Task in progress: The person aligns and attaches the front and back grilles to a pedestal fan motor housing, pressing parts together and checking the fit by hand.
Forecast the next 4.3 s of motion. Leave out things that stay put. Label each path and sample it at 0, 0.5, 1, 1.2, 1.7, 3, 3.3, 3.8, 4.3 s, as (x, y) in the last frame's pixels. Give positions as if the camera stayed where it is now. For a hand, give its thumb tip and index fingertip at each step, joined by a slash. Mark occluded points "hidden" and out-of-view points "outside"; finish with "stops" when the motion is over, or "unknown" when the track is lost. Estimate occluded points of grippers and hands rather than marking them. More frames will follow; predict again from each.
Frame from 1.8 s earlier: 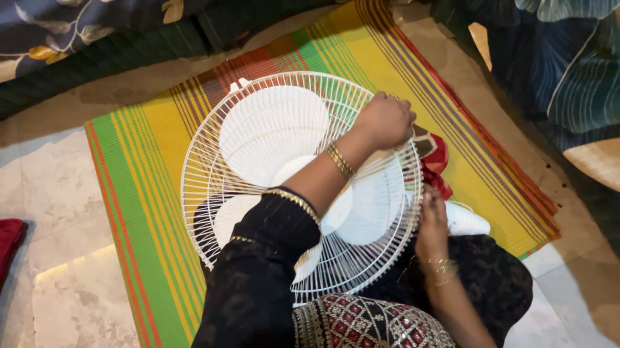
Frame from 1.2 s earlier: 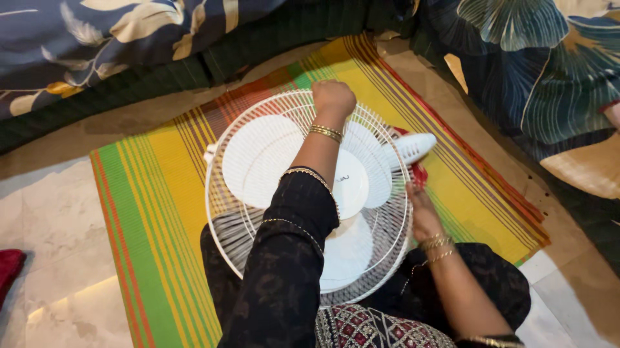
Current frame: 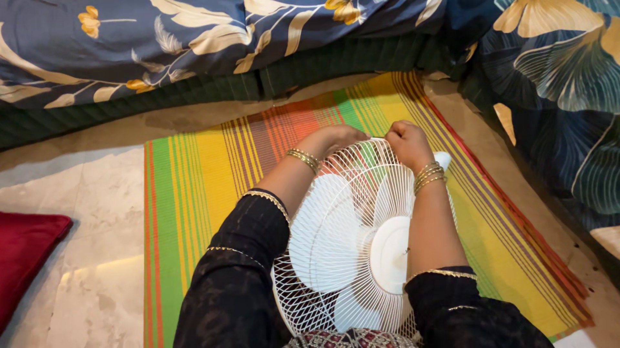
white fan with wire grilles: (360, 242) (364, 247) (366, 240) (370, 236) (363, 229) (368, 221) stops
left hand: (369, 137)/(367, 146) (379, 145)/(369, 147) (381, 138)/(373, 143) (381, 131)/(371, 140) (357, 149)/(342, 127) (308, 206)/(291, 199) (305, 199)/(290, 195) (292, 169)/(282, 175) (303, 172)/(285, 184)
right hand: (390, 134)/(391, 137) (393, 140)/(394, 145) (423, 146)/(420, 142) (472, 186)/(470, 183) (456, 223)/(432, 221) (461, 219)/(438, 218) (454, 219)/(435, 214) (447, 218)/(432, 214) (447, 220)/(433, 215)

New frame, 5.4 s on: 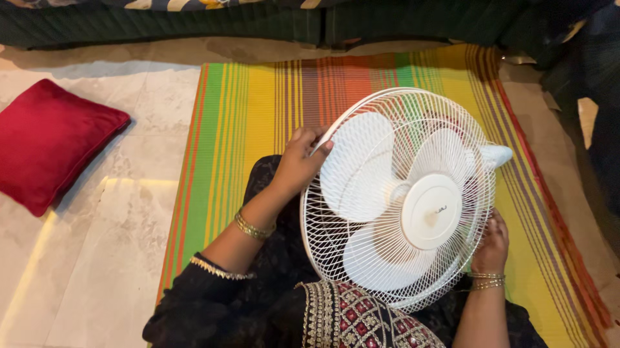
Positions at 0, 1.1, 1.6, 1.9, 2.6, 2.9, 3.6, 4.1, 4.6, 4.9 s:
white fan with wire grilles: (401, 198) (387, 170) (383, 180) (387, 188) (410, 187) (410, 188) (400, 192) (399, 193) (398, 200) (407, 206)
left hand: (330, 144)/(328, 131) (370, 69)/(342, 64) (346, 85)/(322, 76) (352, 90)/(335, 92) (324, 143)/(326, 136) (332, 153)/(328, 135) (340, 146)/(332, 125) (335, 142)/(332, 118) (342, 145)/(339, 122) (345, 156)/(341, 135)
right hand: (495, 219)/(487, 204) (491, 216)/(486, 200) (491, 217)/(487, 202) (500, 218)/(480, 208) (502, 213)/(485, 203) (501, 212)/(485, 202) (500, 217)/(488, 206) (498, 222)/(488, 218) (511, 229)/(494, 233) (511, 201)/(514, 200)

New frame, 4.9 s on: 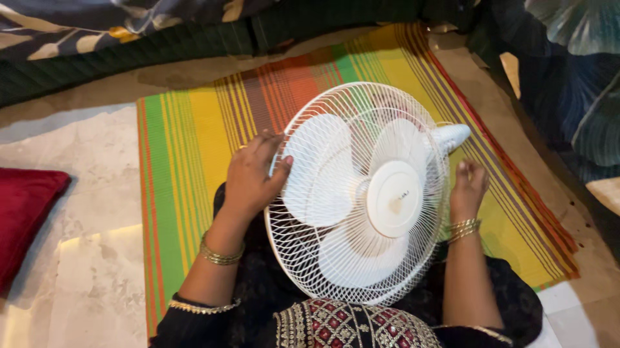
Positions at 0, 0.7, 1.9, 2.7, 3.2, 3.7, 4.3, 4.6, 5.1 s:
white fan with wire grilles: (360, 193) (361, 188) (358, 193) (354, 201) (361, 201) (367, 201) (340, 171) (328, 165) (336, 163)
left hand: (290, 158)/(282, 138) (302, 165)/(291, 141) (312, 132)/(292, 130) (377, 108)/(368, 90) (381, 106)/(359, 92) (375, 98)/(344, 96) (285, 78)/(268, 97) (246, 94)/(234, 108) (261, 146)/(231, 156)
right hand: (457, 163)/(461, 162) (305, 120)/(313, 120) (403, 92)/(403, 90) (403, 99)/(402, 103) (439, 134)/(429, 134) (454, 203)/(430, 201) (437, 221)/(412, 207) (435, 192)/(412, 183) (446, 195)/(431, 186)

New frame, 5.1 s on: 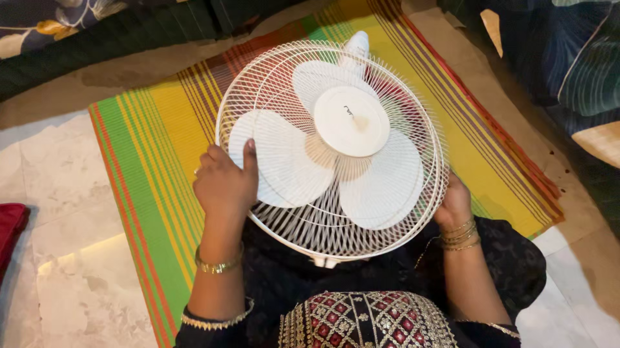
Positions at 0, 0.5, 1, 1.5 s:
white fan with wire grilles: (332, 150) (339, 152) (328, 146) (319, 148)
left hand: (252, 144)/(220, 159) (269, 170)/(233, 181) (241, 161)/(233, 130) (238, 76)/(220, 65)
right hand: (443, 167)/(427, 159) (445, 170)/(431, 163) (434, 180)/(410, 171) (427, 174)/(411, 153)

